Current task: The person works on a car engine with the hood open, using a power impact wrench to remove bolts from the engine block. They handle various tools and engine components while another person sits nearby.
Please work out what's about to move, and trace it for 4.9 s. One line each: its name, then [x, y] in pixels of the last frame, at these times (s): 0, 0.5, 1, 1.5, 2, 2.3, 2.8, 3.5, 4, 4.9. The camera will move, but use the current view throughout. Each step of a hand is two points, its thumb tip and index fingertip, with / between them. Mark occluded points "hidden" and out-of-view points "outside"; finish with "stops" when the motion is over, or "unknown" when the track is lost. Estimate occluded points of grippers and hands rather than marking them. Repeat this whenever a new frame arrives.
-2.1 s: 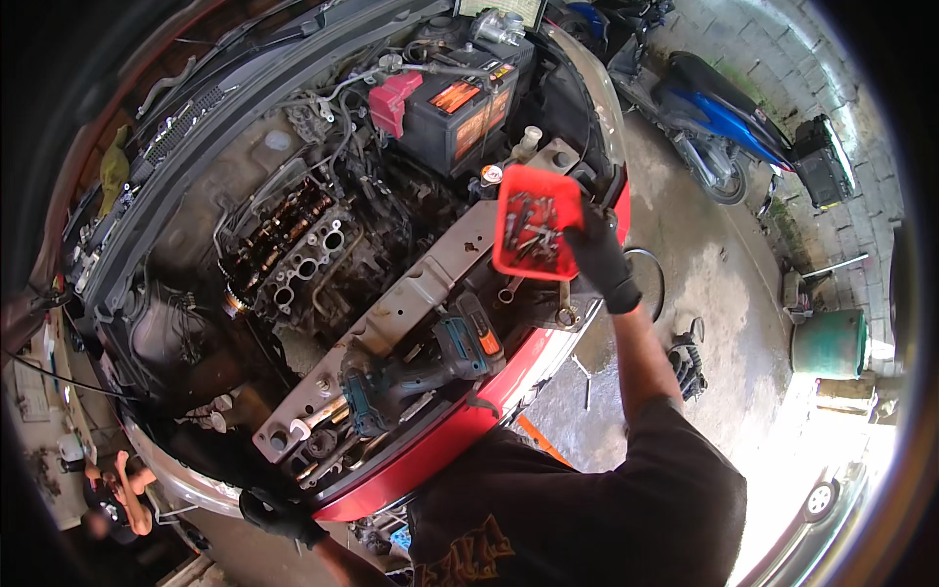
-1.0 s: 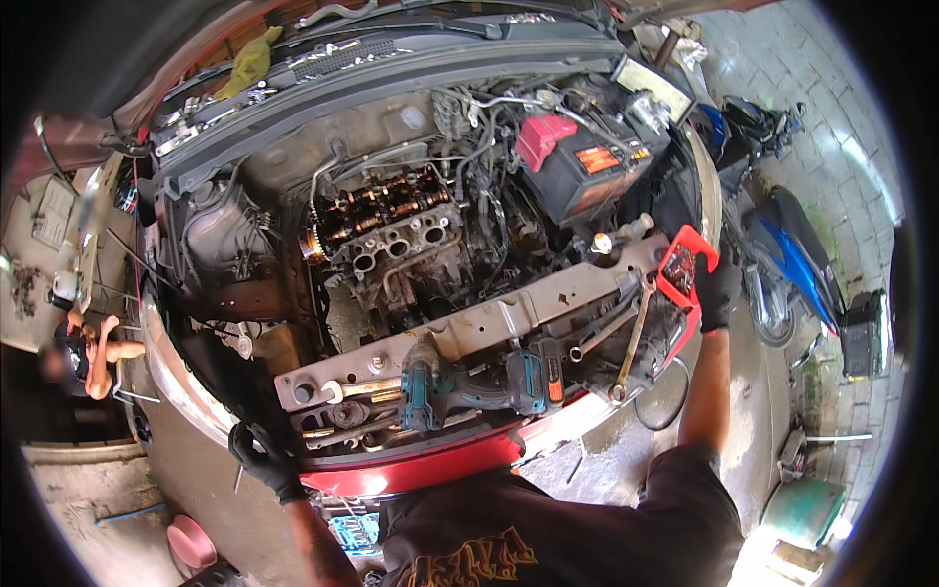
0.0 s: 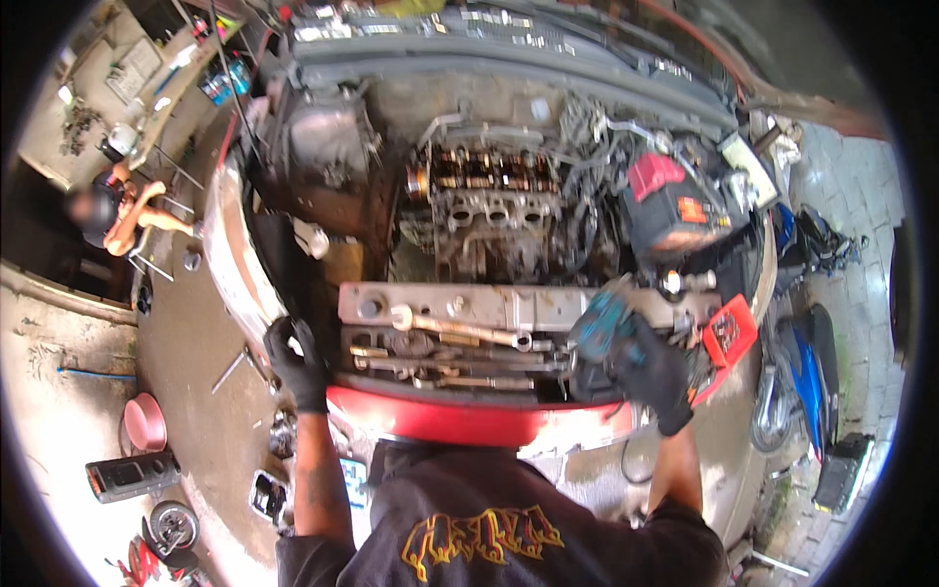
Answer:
teal cordless impact wrench: [610, 329] [649, 345] [662, 350] stops
long dark steel breaker bar: [455, 364] [455, 364] [455, 364] [446, 361] [445, 344] [450, 339] [444, 362] [445, 394] [446, 393] [490, 345]
left hand: [300, 327]/[288, 318] [296, 326]/[286, 320] [297, 325]/[288, 318] [395, 367]/[381, 341] [403, 343]/[392, 323] [403, 340]/[390, 322] [364, 373]/[355, 356] [369, 384]/[353, 369] [370, 371]/[358, 352] [384, 359]/[379, 347]
right hand: [616, 359]/[637, 315] [650, 364]/[669, 328] [560, 365]/[554, 335] [539, 363]/[517, 329] [539, 364]/[520, 328] [538, 363]/[519, 328] [536, 361]/[521, 334] [523, 390]/[521, 370] [516, 378]/[520, 350] [471, 383]/[479, 363]

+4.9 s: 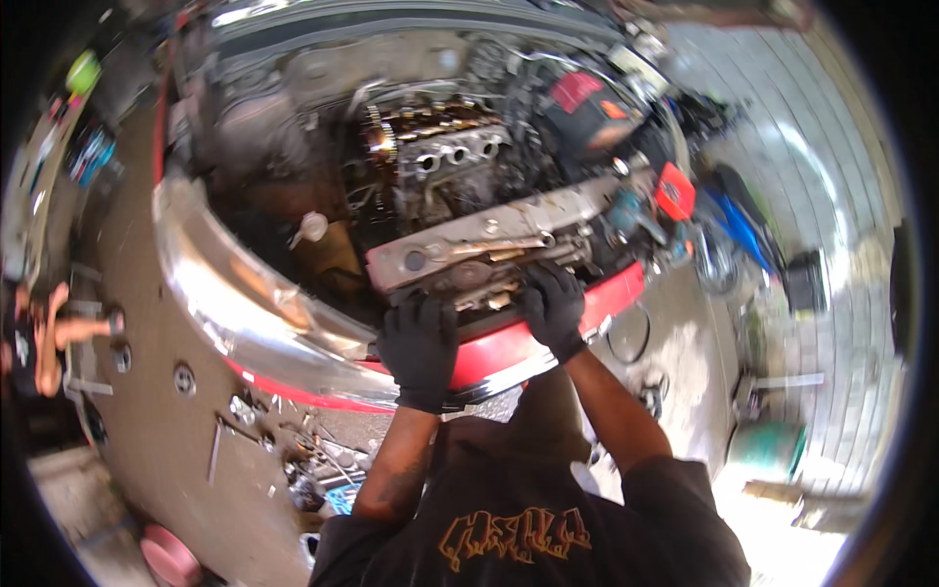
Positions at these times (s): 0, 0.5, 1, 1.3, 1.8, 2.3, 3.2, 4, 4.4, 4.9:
orange floor jack handle: hidden [568, 451] [568, 451] [568, 451] [568, 451] [558, 457] [558, 471] [556, 430] stops
left hand: [445, 308]/[433, 300] [415, 298]/[403, 283] [402, 290]/[394, 267] [398, 450]/[385, 443] outside outside outside [381, 545]/[384, 542] [280, 433]/[273, 426] [371, 314]/[365, 298]
right hand: [529, 293]/[530, 271] [520, 290]/[527, 271] [537, 362]/[561, 338] [586, 486]/[588, 478] [599, 482]/[590, 486] [594, 491]/[594, 494] [568, 511]/[568, 509] [556, 413]/[552, 407] [559, 392]/[556, 382] [598, 326]/[599, 313]

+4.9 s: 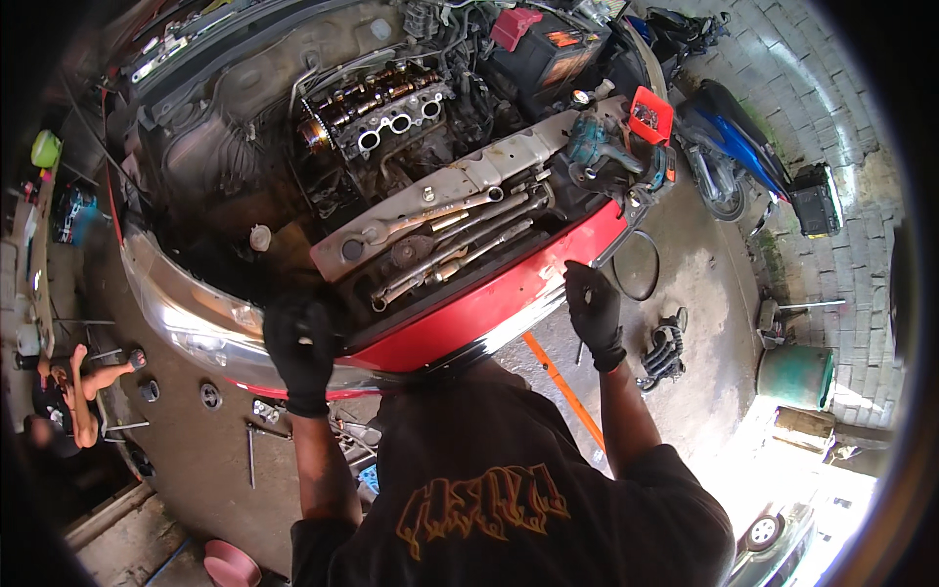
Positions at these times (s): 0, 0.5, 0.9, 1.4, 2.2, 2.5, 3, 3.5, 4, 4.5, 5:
long dark steel breaker bar: [462, 244] [473, 238] [474, 254] [445, 311] [353, 366] [401, 309] [420, 279] stops
brass-colored deep socket: [449, 220] [449, 220] [449, 220] [449, 220] [449, 220] [449, 220] [449, 220] [449, 220] [449, 220] [409, 303] [438, 277]
left hand: [319, 312]/[308, 299] [395, 301]/[391, 265] [412, 307]/[398, 286] [384, 406]/[360, 412] [309, 376]/[299, 401] [350, 339]/[343, 326] [384, 318]/[372, 285] [381, 316]/[367, 285] [379, 316]/[363, 286] [420, 293]/[411, 269] [391, 313]/[362, 288]
right hand: [572, 278]/[570, 264] [561, 198]/[556, 186] [543, 207]/[536, 193] [525, 248]/[519, 211] [611, 181]/[596, 166] [503, 203]/[486, 190] [459, 217]/[434, 224] [471, 221]/[440, 224] [479, 209]/[451, 200] [430, 321]/[393, 283] [438, 289]/[417, 273]

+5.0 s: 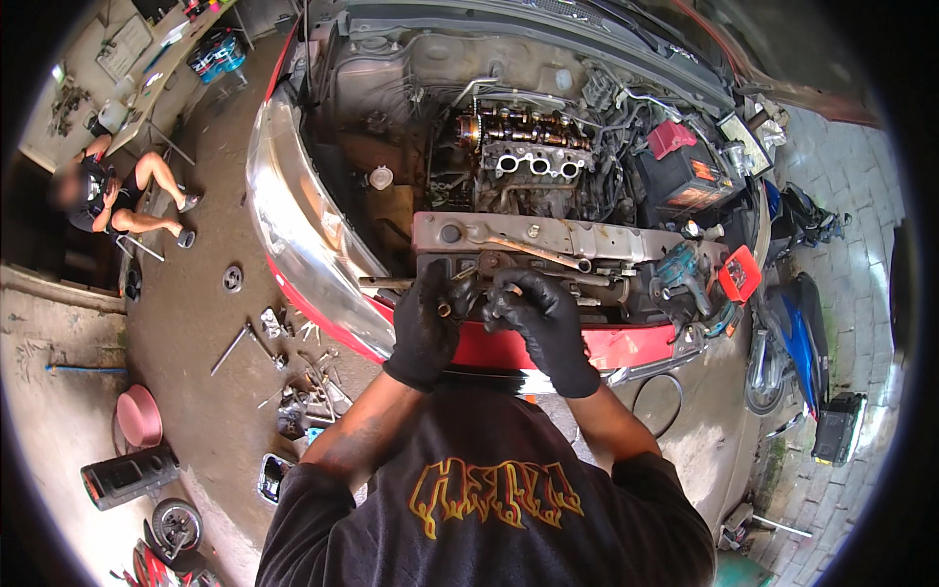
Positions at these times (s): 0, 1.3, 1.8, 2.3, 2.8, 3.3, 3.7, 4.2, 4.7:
teal cordless impact wrench: [682, 276] [682, 276] [682, 276] [674, 275] [673, 283] [606, 323] [605, 268] [575, 88] [546, 91]
brass-colored deep socket: [509, 292] [481, 267] [475, 282] [414, 288] [472, 298] hidden hidden hidden hidden
short steel socket adapter: [445, 310] hidden hidden [415, 272] [498, 295] [500, 323] [510, 270] hidden hidden
left hand: [454, 298]/[446, 263] [436, 229]/[458, 254] [458, 269]/[452, 252] [417, 308]/[425, 297] [485, 312]/[476, 317] [485, 330]/[490, 318] [488, 292]/[497, 253] [537, 81]/[544, 77] [535, 77]/[540, 77]
right hand: [503, 301]/[494, 280] [508, 255]/[513, 238] [497, 272]/[499, 263] [675, 278]/[687, 266] [660, 331]/[662, 284] [578, 362]/[558, 331] [571, 322]/[554, 290] [565, 115]/[560, 99] [536, 115]/[547, 113]

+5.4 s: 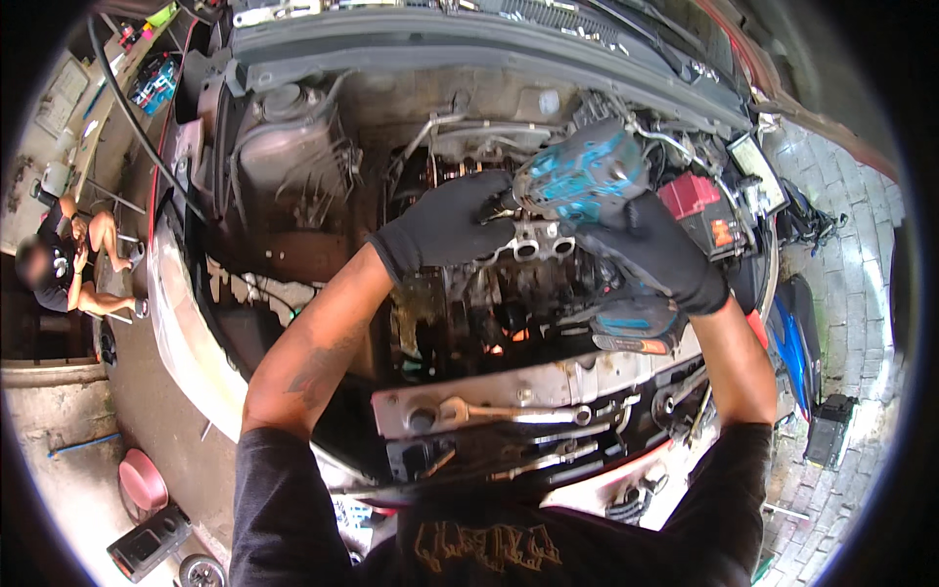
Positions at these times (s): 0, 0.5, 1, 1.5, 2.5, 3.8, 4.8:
teal cordless impact wrench: [590, 183] [637, 493] [613, 561] [595, 559] [616, 415] stops
brass-colored deep socket: [496, 210] [516, 462] hidden hidden [413, 503] hidden hidden
short steel socket adapter: hidden [536, 463] [524, 519] [506, 520] [426, 504] hidden hidden
left hand: [513, 223]/[514, 197] [529, 484]/[528, 446] [499, 510]/[498, 497] [497, 514]/[497, 503] [424, 505]/[424, 492] [512, 526]/[499, 518] [427, 440]/[399, 438]
right hand: [581, 236]/[574, 190] [597, 530]/[601, 501] [570, 566]/[580, 552] [550, 561]/[552, 557] [624, 411]/[627, 379] [506, 543]/[521, 540] [674, 482]/[672, 497]

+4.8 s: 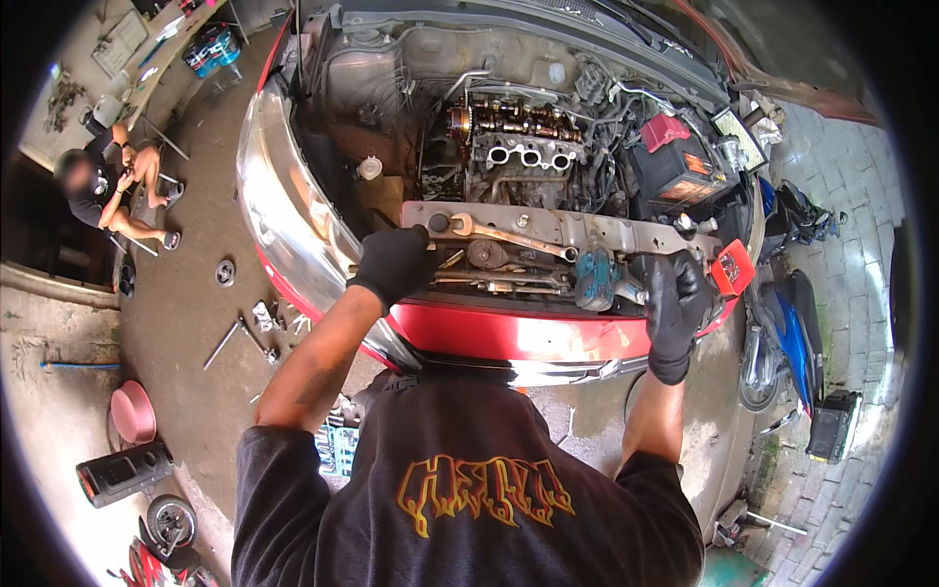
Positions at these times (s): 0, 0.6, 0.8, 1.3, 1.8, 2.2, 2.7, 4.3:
teal cordless impact wrench: [605, 280] [605, 280] [605, 280] [605, 280] [605, 280] [605, 280] [605, 280] [651, 291]
short steel socket adapter: hidden [648, 322] [635, 310] [585, 305] [486, 289] hidden hidden [504, 281]
left hand: [440, 251]/[416, 254] [444, 257]/[425, 256] [464, 259]/[440, 243] [467, 242]/[461, 228] [483, 306]/[489, 284] [488, 284]/[494, 251] [498, 291]/[493, 263] [510, 308]/[504, 273]
right hand: [658, 267]/[661, 288] [660, 290]/[655, 295] [648, 283]/[640, 282] [603, 284]/[584, 286] [512, 265]/[498, 249] [519, 257]/[511, 243] [506, 274]/[507, 242] [612, 337]/[616, 289]

